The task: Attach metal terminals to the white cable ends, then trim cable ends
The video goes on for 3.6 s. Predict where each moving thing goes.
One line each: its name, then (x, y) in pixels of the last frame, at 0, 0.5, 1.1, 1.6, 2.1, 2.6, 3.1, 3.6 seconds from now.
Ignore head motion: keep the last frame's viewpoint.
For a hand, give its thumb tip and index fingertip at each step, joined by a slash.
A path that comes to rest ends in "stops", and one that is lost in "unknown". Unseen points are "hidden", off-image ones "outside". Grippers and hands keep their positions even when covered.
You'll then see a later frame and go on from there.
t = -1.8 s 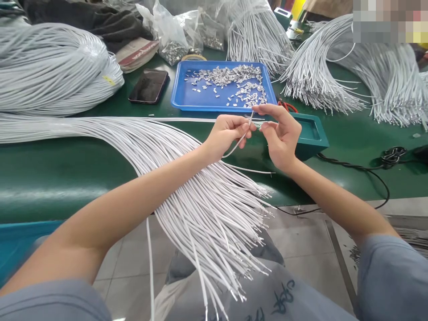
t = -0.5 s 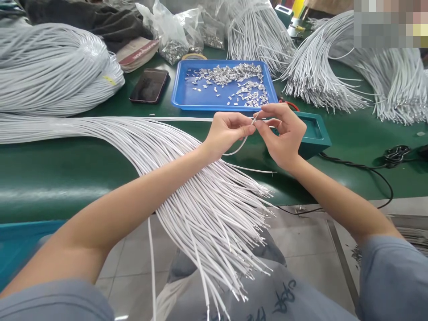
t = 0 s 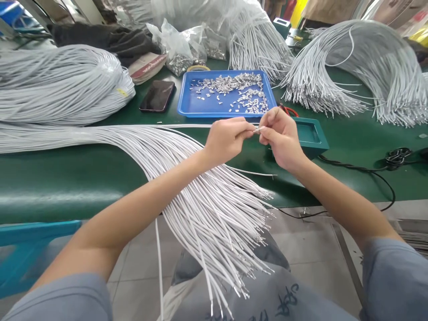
white cable: (253, 132) (234, 150) (232, 150) (249, 127) (235, 147) stops
left hand: (257, 130)/(253, 139) (259, 126)/(254, 133) (258, 131)/(251, 136) (252, 127)/(249, 134) (240, 126)/(247, 115) (240, 135)/(248, 126) (245, 133)/(248, 126) (243, 132)/(245, 124)
right hand: (255, 127)/(260, 124) (261, 121)/(257, 110) (252, 125)/(247, 129) (252, 127)/(254, 134) (263, 121)/(258, 121) (260, 134)/(263, 133) stops

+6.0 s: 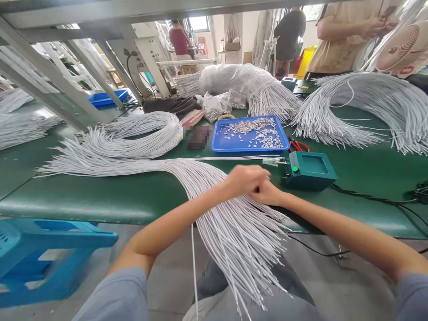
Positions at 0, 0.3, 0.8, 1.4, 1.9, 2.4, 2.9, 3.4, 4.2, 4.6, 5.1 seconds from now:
white cable: hidden (236, 158) (240, 147) (249, 178) (252, 181) stops
left hand: (261, 178)/(265, 179) (221, 159)/(229, 161) (237, 152)/(237, 151) (267, 165)/(263, 169) (269, 168)/(265, 171) (270, 170)/(263, 171) (271, 170)/(264, 172) (273, 174)/(265, 174) (271, 170)/(265, 172) (269, 166)/(264, 169) (272, 175)/(263, 173)

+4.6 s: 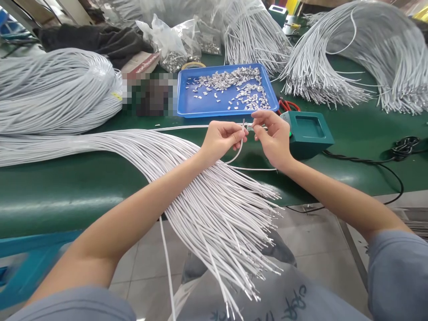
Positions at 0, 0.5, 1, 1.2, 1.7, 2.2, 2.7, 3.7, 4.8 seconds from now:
white cable: (236, 156) (235, 157) (239, 157) (239, 158) (238, 156) (237, 156) (245, 129) (232, 152) (232, 149)
left hand: (256, 133)/(248, 139) (261, 145)/(247, 144) (262, 141)/(250, 143) (263, 138)/(251, 144) (259, 132)/(251, 141) (260, 135)/(248, 140) (250, 133)/(248, 141) (246, 134)/(242, 144) (247, 131)/(253, 123)
right hand: (253, 126)/(250, 118) (248, 129)/(248, 116) (248, 127)/(249, 116) (249, 126)/(249, 120) (256, 119)/(247, 110) (244, 127)/(248, 113) (247, 132)/(261, 130) (246, 128)/(244, 131) (263, 133)/(263, 128)

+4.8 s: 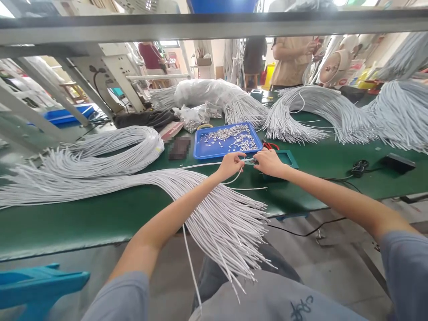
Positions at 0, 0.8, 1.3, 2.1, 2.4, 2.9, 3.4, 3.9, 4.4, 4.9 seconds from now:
white cable: hidden hidden hidden (214, 165) (231, 162) (230, 153) (233, 164) (238, 179) stops
left hand: (244, 165)/(248, 159) (243, 166)/(245, 161) (241, 167)/(244, 161) (259, 182)/(263, 176) (225, 162)/(229, 163) (224, 155)/(224, 157) (257, 172)/(254, 181) (247, 164)/(245, 168) stops
right hand: (256, 165)/(256, 162) (256, 164)/(258, 163) (258, 154)/(254, 153) unknown

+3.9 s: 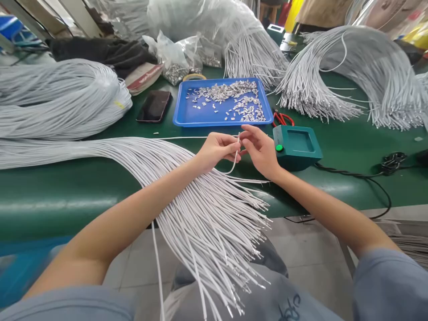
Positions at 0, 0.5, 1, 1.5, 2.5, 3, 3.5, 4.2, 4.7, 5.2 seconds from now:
right hand: (243, 141)/(239, 127) (242, 140)/(240, 136) (245, 136)/(244, 133) (244, 141)/(246, 134) (242, 141)/(245, 131) (244, 140)/(245, 130) (246, 140)/(240, 137) (241, 142)/(244, 145) (243, 138)/(248, 145) (247, 139)/(241, 146)

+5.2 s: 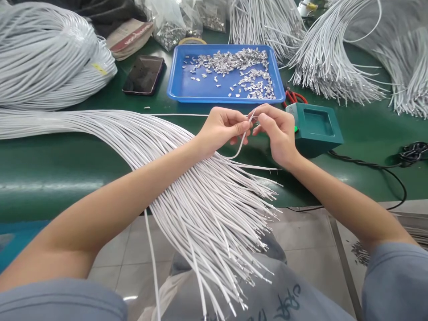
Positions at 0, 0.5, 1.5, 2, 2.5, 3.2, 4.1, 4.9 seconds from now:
white cable: (238, 152) (239, 153) (238, 152) (247, 121) (232, 148) (235, 149) (232, 147) (230, 148)
left hand: (261, 121)/(252, 128) (266, 129)/(253, 132) (261, 126)/(253, 135) (241, 118)/(247, 127) (250, 122)/(251, 126) (249, 128)/(250, 132) (244, 125)/(250, 117) (245, 126)/(247, 117)
right hand: (258, 113)/(248, 124) (251, 117)/(252, 126) (251, 117)/(249, 117) (249, 124)/(255, 129) (256, 118)/(246, 101) (251, 119)/(251, 127) (259, 127)/(261, 123) (266, 113)/(265, 123)

